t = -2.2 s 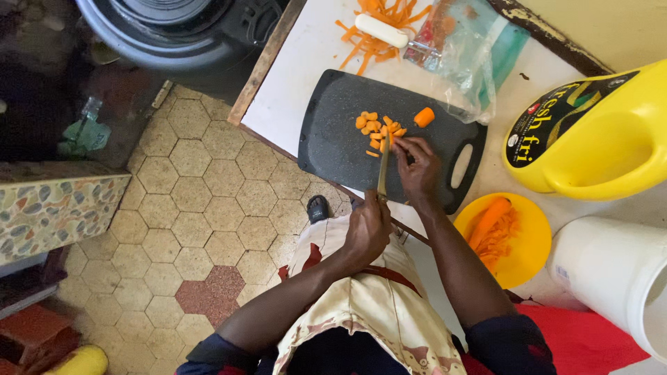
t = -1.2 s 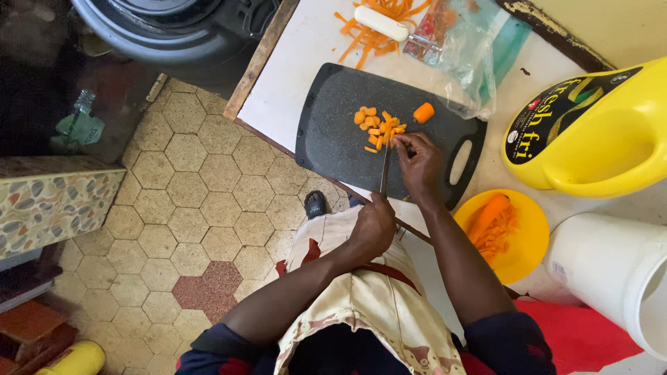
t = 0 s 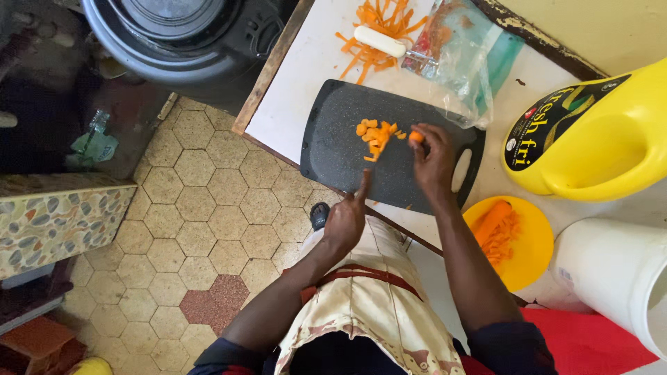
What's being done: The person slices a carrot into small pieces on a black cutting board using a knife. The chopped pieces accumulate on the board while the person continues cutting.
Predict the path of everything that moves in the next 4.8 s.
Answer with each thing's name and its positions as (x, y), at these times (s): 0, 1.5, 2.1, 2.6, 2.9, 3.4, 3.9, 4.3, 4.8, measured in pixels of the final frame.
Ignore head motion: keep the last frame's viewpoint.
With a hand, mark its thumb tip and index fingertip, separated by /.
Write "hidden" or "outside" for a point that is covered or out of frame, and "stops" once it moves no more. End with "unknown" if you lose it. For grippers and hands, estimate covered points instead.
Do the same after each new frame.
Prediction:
kitchen knife: (370, 167) (376, 161) (383, 167) (382, 165) (385, 164) stops
carrot end chunk: (417, 136) (404, 149) stops
left hand: (355, 209)/(367, 172) (361, 202)/(367, 171) (365, 209)/(379, 176) (361, 204)/(375, 173) (361, 204)/(380, 172) (360, 207)/(381, 173) (362, 206)/(385, 170) (366, 200)/(385, 165) (364, 207)/(383, 173)
right hand: (413, 139)/(413, 125) (403, 155)/(404, 141) (401, 155)/(402, 143) (403, 154)/(404, 141) (403, 154)/(404, 142) stops

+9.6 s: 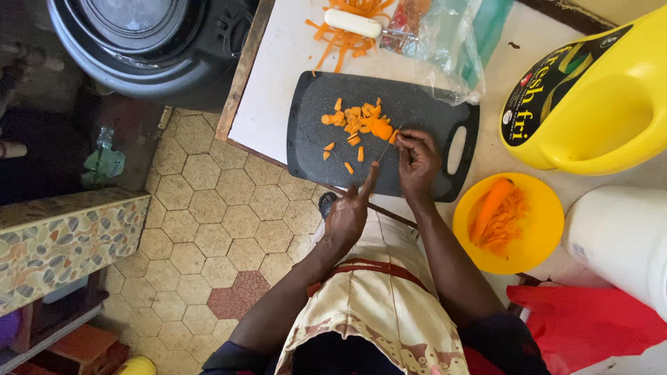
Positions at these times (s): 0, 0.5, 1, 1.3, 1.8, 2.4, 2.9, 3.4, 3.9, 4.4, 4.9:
kitchen knife: (384, 152) (384, 152) (384, 152) (383, 152) (385, 152) (388, 149) (387, 148) (384, 152) (385, 149) (382, 152) (348, 172)
carrot end chunk: (395, 138) (396, 139) (395, 138) (395, 138) (396, 139) (397, 138) (398, 140) (398, 141) (414, 131) (384, 59) outside
left hand: (357, 203)/(376, 165) (357, 200)/(376, 165) (357, 202)/(375, 167) (356, 201)/(376, 164) (358, 201)/(376, 167) (358, 198)/(381, 163) (360, 191)/(379, 157) (358, 193)/(376, 162) (359, 189)/(375, 159) (359, 192)/(377, 161) (339, 212)/(343, 183)
right hand: (401, 142)/(398, 136) (402, 141)/(396, 136) (401, 142)/(398, 135) (401, 141)/(398, 136) (399, 143)/(399, 137) (402, 143)/(400, 138) (400, 141)/(399, 135) (398, 142)/(403, 133) (420, 133)/(422, 130) (383, 1)/outside (391, 118)/(385, 95)

